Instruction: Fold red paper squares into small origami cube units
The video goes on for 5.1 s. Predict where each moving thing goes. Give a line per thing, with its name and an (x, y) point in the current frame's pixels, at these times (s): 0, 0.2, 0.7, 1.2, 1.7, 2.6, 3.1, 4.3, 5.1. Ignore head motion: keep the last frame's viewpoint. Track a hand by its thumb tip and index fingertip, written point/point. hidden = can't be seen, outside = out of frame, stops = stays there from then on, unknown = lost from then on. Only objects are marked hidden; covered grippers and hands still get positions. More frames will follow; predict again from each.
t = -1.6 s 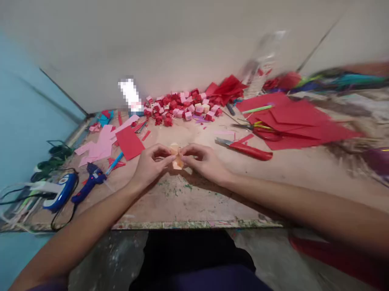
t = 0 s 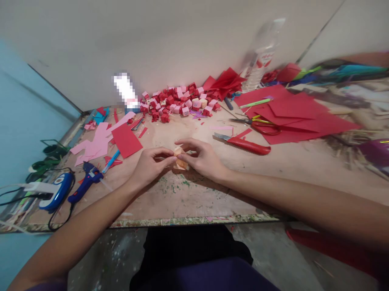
small peach origami cube: (180, 158) (178, 158) (176, 159) (173, 157) (172, 159) (175, 159) (175, 157) (174, 161) (172, 160)
left hand: (178, 158)/(177, 157) (176, 155)/(175, 157) (174, 156)/(175, 156) (171, 153)/(171, 154) (169, 153)/(170, 154) (174, 156)/(176, 156) (172, 156)/(174, 155) (173, 157)/(174, 156) (171, 155)/(175, 157)
right hand: (176, 155)/(174, 145) (174, 156)/(173, 146) (175, 156)/(175, 159) (175, 154)/(177, 154) (173, 159)/(172, 160) (173, 157)/(178, 153) (175, 158)/(172, 158) (174, 155)/(174, 156) (174, 154)/(171, 152)

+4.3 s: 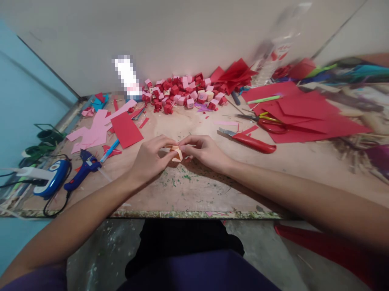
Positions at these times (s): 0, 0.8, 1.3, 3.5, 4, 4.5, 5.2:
left hand: (176, 150)/(177, 148) (175, 147)/(178, 150) (172, 150)/(181, 140) unknown
right hand: (178, 148)/(177, 149) (179, 146)/(174, 145) (177, 154)/(171, 155) (185, 151)/(179, 153) (185, 151)/(180, 154) (185, 148)/(181, 151) (180, 149)/(179, 151)

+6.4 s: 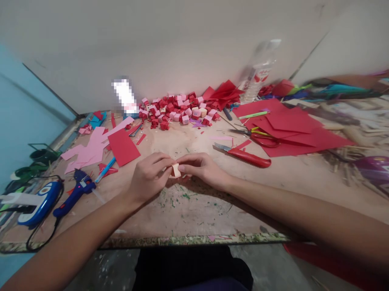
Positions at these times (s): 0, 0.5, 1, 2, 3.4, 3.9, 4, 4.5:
small peach origami cube: (176, 171) (175, 172) (176, 166) (180, 164) (173, 171) (176, 167) (175, 165) (177, 162)
left hand: (171, 164)/(177, 165) (171, 166)/(178, 167) (170, 161)/(174, 164) (175, 165)/(179, 164) (169, 164)/(174, 168) (173, 165)/(176, 162) (172, 164)/(176, 160) (180, 169)/(179, 157)
right hand: (176, 168)/(173, 167) (176, 168)/(175, 167) (177, 164)/(177, 162) (179, 161)/(177, 159) (174, 169)/(175, 167) (176, 166)/(177, 163) (177, 164)/(178, 161) (180, 161)/(176, 155)

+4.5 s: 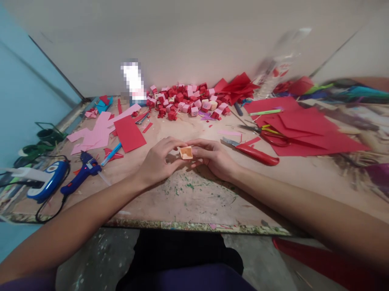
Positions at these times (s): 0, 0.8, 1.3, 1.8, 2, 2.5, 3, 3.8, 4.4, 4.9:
small peach origami cube: (186, 152) (190, 159) (190, 159) (190, 156) (192, 157) (189, 162) stops
left hand: (188, 160)/(189, 147) (184, 160)/(193, 151) (184, 160)/(193, 152) (184, 159)/(194, 153) (186, 162)/(197, 154) (186, 165)/(195, 157) (186, 164)/(191, 157) (188, 165)/(192, 158) (190, 166)/(195, 157) (188, 161)/(192, 156)
right hand: (189, 151)/(185, 146) (185, 158)/(184, 160) (185, 158)/(185, 159) (184, 161)/(188, 165) (187, 163)/(188, 163) (184, 163)/(184, 161) (183, 158)/(185, 165) (185, 163)/(184, 167) (187, 161)/(186, 164) (185, 158)/(185, 163)

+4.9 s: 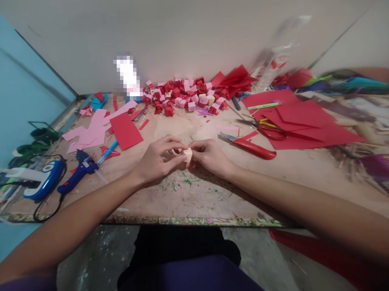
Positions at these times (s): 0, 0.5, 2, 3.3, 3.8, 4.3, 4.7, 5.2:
small peach origami cube: (187, 156) (182, 148) (147, 125) stops
red paper square folded into a triangle: hidden hidden hidden (177, 135) (174, 133) (175, 136) (174, 137) (175, 145)
left hand: (185, 156)/(189, 151) (182, 153)/(184, 140) (147, 96)/(133, 105) (179, 149)/(166, 137) (169, 140)/(168, 139) (175, 144)/(173, 142) (172, 139)/(169, 146) (175, 144)/(170, 153)
right hand: (183, 153)/(183, 159) (184, 143)/(182, 141) (229, 90)/(230, 85) (185, 134)/(180, 132) (184, 126)/(185, 127) (175, 135)/(178, 141) (175, 136)/(181, 145) (172, 140)/(180, 151)

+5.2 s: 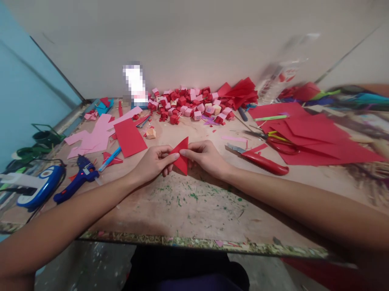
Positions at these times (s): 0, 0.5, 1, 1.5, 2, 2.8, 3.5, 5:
red paper square folded into a triangle: (181, 156) (184, 161) (184, 162) (183, 161) (179, 156) (173, 148) (169, 144) (182, 160)
left hand: (181, 155)/(175, 164) (181, 158)/(176, 166) (181, 157)/(175, 166) (181, 157)/(174, 166) (175, 152)/(169, 162) (170, 146)/(165, 157) (167, 142)/(161, 153) (180, 156)/(172, 167)
right hand: (178, 150)/(185, 162) (181, 147)/(186, 158) (182, 146)/(189, 156) (188, 139)/(190, 148) (177, 153)/(187, 166) (175, 157)/(182, 167) (174, 159)/(179, 167) (182, 144)/(189, 155)

